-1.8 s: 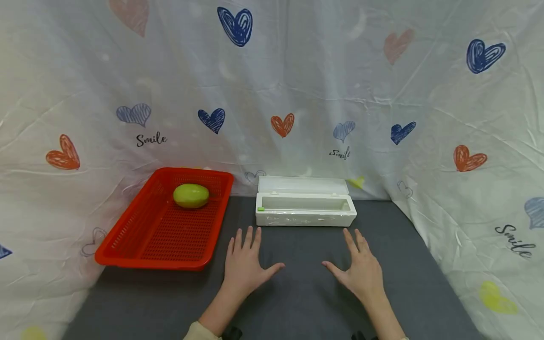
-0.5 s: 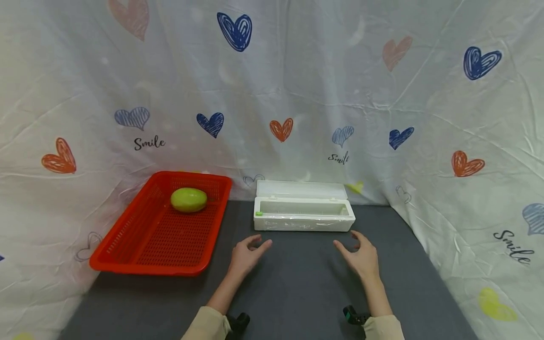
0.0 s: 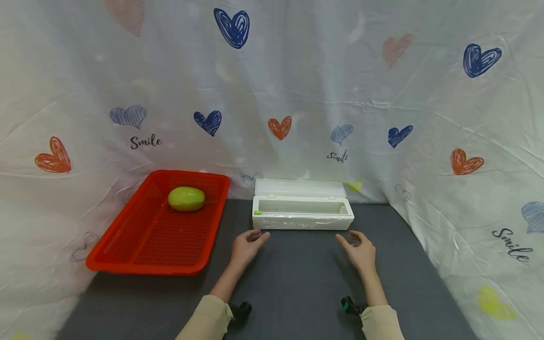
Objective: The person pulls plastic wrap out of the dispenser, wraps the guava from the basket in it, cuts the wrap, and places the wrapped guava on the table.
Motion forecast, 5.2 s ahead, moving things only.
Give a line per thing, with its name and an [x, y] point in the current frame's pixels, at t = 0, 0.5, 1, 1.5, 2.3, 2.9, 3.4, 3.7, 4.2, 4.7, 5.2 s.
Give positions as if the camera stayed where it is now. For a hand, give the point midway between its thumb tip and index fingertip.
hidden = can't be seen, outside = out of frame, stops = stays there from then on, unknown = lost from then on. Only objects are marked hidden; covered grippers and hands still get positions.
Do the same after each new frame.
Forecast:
clear plastic wrap: [303, 222] [303, 222] [303, 222] [304, 222] [304, 222] [307, 218] [307, 211] [307, 208] [307, 203] [306, 199] [307, 195]
left hand: [249, 229] [250, 227] [251, 223] [254, 221] [253, 220] [253, 213] [252, 205] [253, 202] [251, 194] [250, 187] [253, 181]
right hand: [326, 231] [326, 227] [326, 225] [324, 223] [326, 224] [331, 219] [331, 212] [332, 209] [336, 201] [337, 195] [341, 192]

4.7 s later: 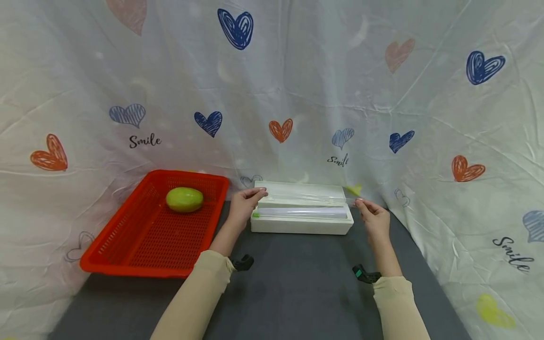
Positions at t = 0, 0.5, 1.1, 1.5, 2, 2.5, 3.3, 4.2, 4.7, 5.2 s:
clear plastic wrap: [306, 202] [307, 198] [308, 194] [310, 192] [310, 189] [310, 188] [309, 194] [311, 217] [311, 240] [308, 253]
left hand: [250, 189] [252, 183] [252, 175] [253, 172] [252, 169] [251, 166] [251, 175] [247, 212] [245, 245] [244, 270]
right hand: [337, 198] [341, 196] [346, 187] [349, 183] [351, 179] [352, 176] [352, 185] [357, 219] [354, 255] [345, 279]

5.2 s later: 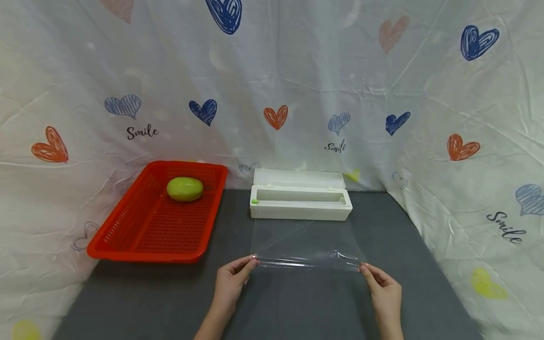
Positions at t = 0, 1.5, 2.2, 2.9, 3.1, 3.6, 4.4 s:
left hand: [243, 255] [242, 267] [240, 261] [236, 245] [226, 235] [211, 213] [179, 192]
right hand: [342, 261] [335, 270] stops

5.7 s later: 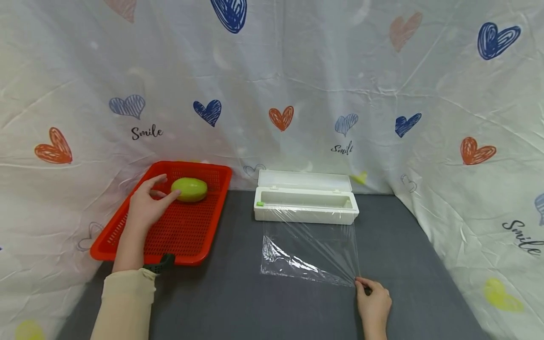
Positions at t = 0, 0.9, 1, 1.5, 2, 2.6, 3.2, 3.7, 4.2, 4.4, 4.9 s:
left hand: [160, 181] [166, 180] [167, 180] [170, 182] [173, 182] [173, 188] [174, 186] [176, 187] stops

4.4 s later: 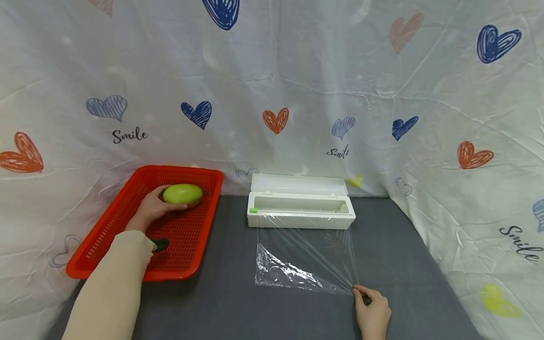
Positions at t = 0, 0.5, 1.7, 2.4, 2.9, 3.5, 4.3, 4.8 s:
green guava: [183, 195] [181, 194] [177, 187] [181, 198] [185, 213] [196, 232] [235, 238] [253, 234]
left hand: [168, 195] [166, 193] [162, 185] [164, 197] [167, 211] [178, 230] [217, 237] [234, 232]

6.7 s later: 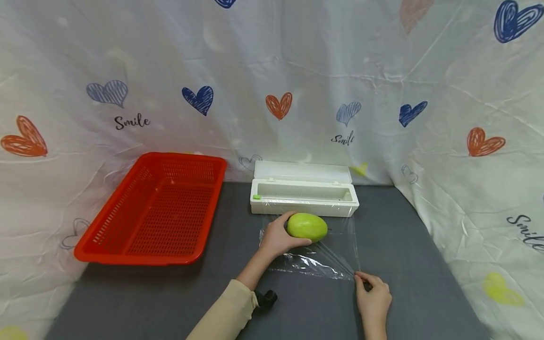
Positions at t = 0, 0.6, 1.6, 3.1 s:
left hand: [288, 224] [285, 226] [269, 227] [246, 260]

